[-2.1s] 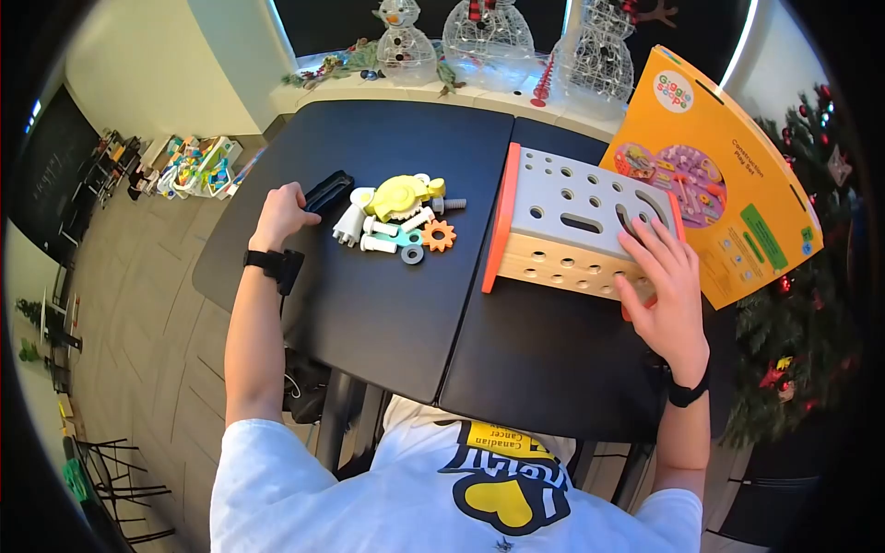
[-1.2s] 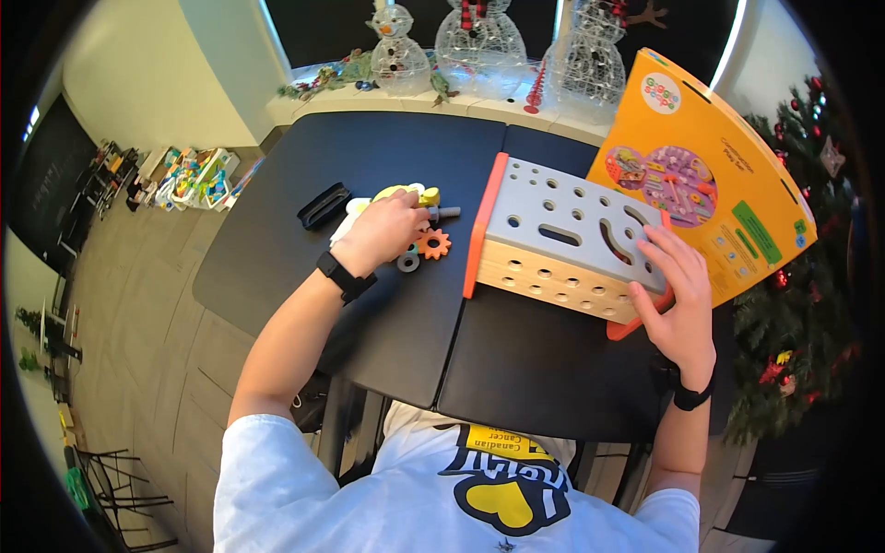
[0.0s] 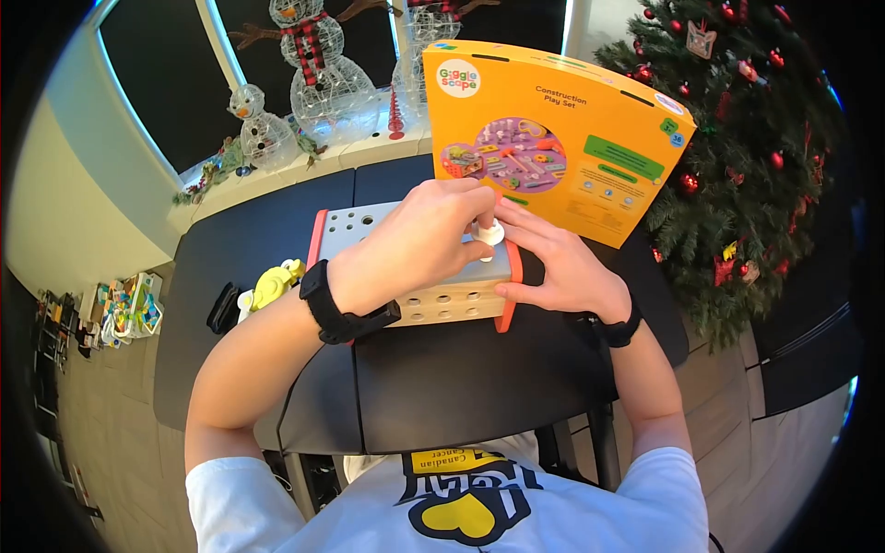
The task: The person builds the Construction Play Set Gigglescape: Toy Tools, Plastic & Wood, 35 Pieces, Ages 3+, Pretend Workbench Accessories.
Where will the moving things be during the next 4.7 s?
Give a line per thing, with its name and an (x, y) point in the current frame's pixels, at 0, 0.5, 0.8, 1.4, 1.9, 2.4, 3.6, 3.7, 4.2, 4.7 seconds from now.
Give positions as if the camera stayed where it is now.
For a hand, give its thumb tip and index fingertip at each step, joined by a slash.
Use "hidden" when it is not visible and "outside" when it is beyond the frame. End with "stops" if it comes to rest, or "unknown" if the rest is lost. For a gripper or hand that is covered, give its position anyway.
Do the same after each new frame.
left hand: (491, 250)/(482, 223) (483, 239)/(500, 217) (481, 242)/(488, 226) (483, 234)/(481, 222) (491, 246)/(499, 238) (489, 249)/(503, 242) (482, 247)/(498, 241) (482, 245)/(496, 240) (482, 241)/(481, 232) (488, 240)/(489, 226)

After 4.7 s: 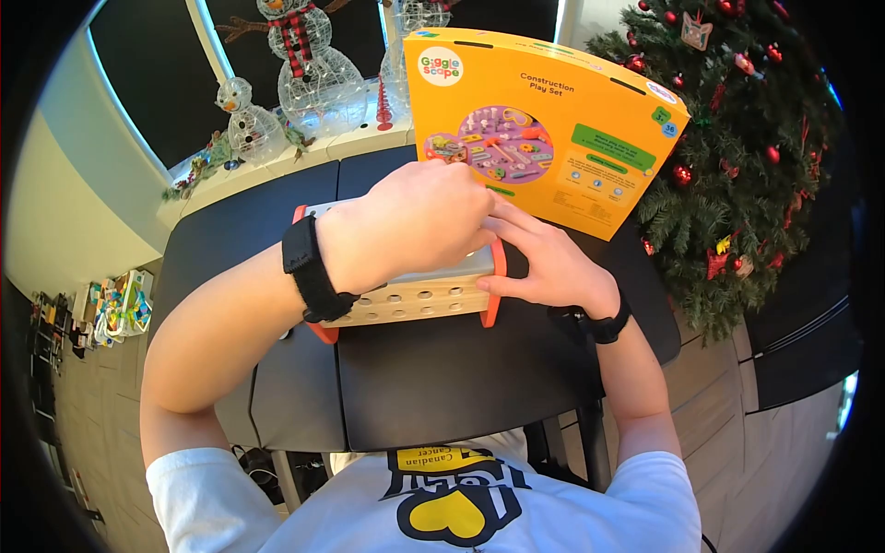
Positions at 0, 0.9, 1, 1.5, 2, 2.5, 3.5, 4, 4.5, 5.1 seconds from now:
left hand: (467, 233)/(469, 219) (463, 247)/(475, 237) (464, 252)/(481, 243) (474, 237)/(463, 229) (468, 243)/(492, 236) (457, 248)/(471, 241) (472, 252)/(481, 247) (458, 245)/(469, 244) (472, 232)/(463, 225) (458, 251)/(476, 240)

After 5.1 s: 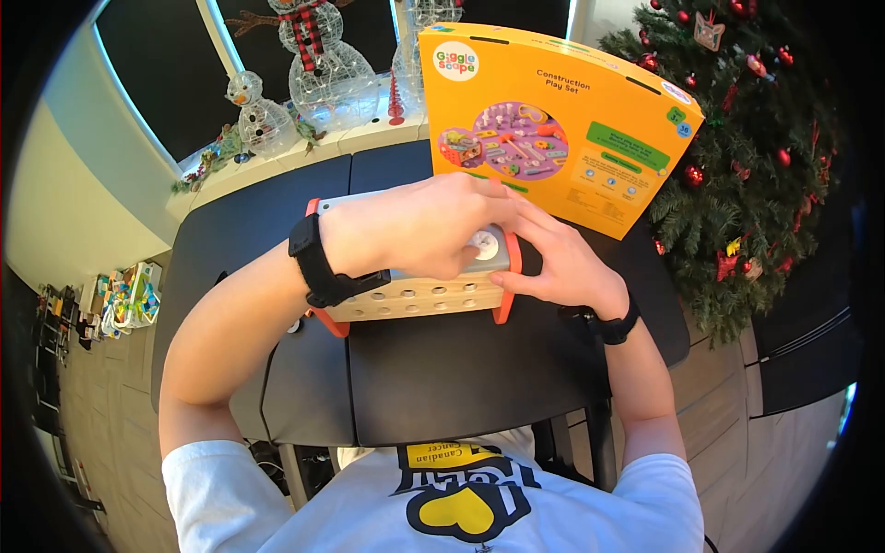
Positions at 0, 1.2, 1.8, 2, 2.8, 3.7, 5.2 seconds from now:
wooden toy workbench with orange ends: (418, 282) (368, 274) (368, 273) (369, 274) (378, 268) (385, 271) (421, 253)
white toy screw: (484, 246) (470, 286) (465, 297) (465, 297) (460, 294) (460, 294) (473, 283)
gray toy bolt: hidden (304, 267) (304, 267) (304, 267) (311, 267) (374, 307) (413, 290)
left hand: (473, 247)/(492, 236) (267, 264)/(264, 256) (265, 314)/(263, 309) (253, 305)/(249, 299) (294, 276)/(294, 268) (361, 328)/(355, 302) (365, 256)/(346, 234)
right hand: (496, 281)/(491, 218) (478, 347)/(496, 271) (458, 361)/(484, 288) (459, 361)/(484, 289) (465, 349)/(480, 286) (467, 349)/(480, 284) (489, 388)/(518, 290)

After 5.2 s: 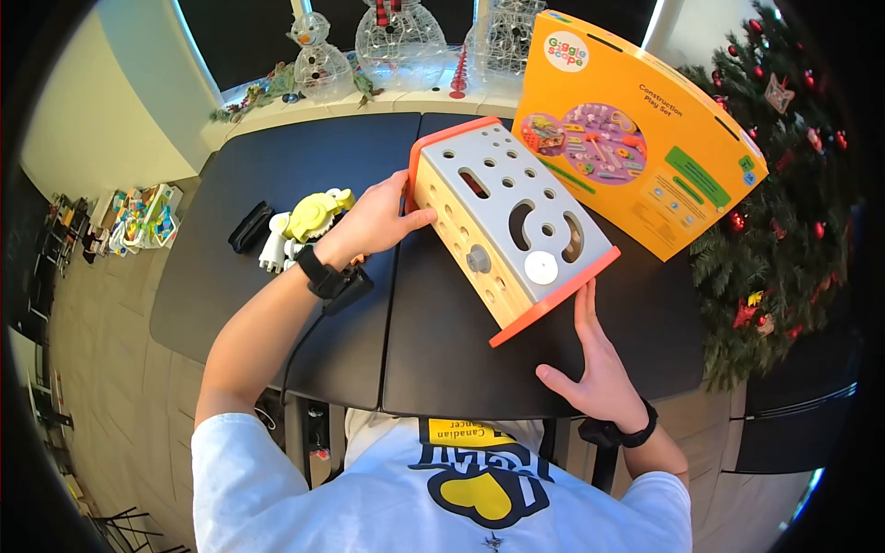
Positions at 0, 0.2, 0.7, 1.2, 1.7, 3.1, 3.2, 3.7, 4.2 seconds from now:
wooden toy workbench with orange ends: (505, 224) (508, 224) (526, 216) (509, 236) (489, 248) (514, 259) stops
white toy screw: (541, 267) (573, 250) (574, 231) (575, 209) (536, 228) (502, 216) stops
gray toy bolt: (478, 260) (506, 254) (589, 193) (549, 174) (507, 218) (491, 235) (490, 234) (488, 232) hidden
gray toy nut: hidden hidden hidden hidden hidden (332, 263) (333, 268) (422, 229) (518, 219)
left hand: (436, 215)/(416, 188) (439, 217)/(411, 190) (409, 332)/(411, 139) (400, 227)/(406, 151) (388, 174)/(400, 183) (332, 277)/(327, 257) (330, 277)/(326, 260) (413, 231)/(412, 217) (513, 221)/(509, 210)
right hand: (539, 374)/(586, 283) (550, 357)/(595, 263) (610, 299)/(610, 264) (655, 264)/(610, 249) (587, 310)/(575, 252) (578, 175)/(566, 164) (577, 173)/(563, 162) (562, 201)/(565, 164) (531, 238)/(524, 199)

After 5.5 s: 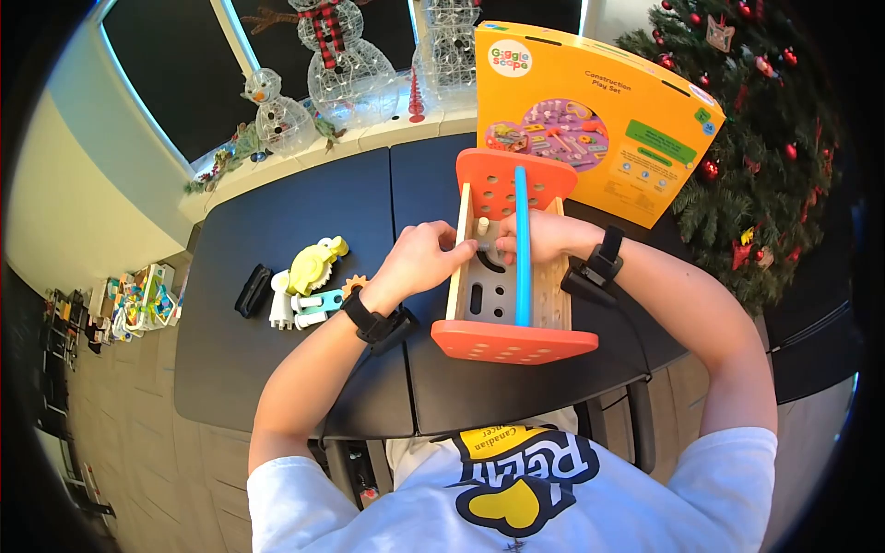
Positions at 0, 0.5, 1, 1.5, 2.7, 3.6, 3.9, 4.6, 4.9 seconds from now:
right hand: (497, 245)/(505, 249) (487, 249)/(495, 246) (489, 244)/(491, 251) (494, 241)/(493, 251) (483, 233)/(493, 258) (481, 226)/(495, 252) (484, 246)/(492, 243) (480, 239)/(491, 252) (478, 237)/(491, 247)

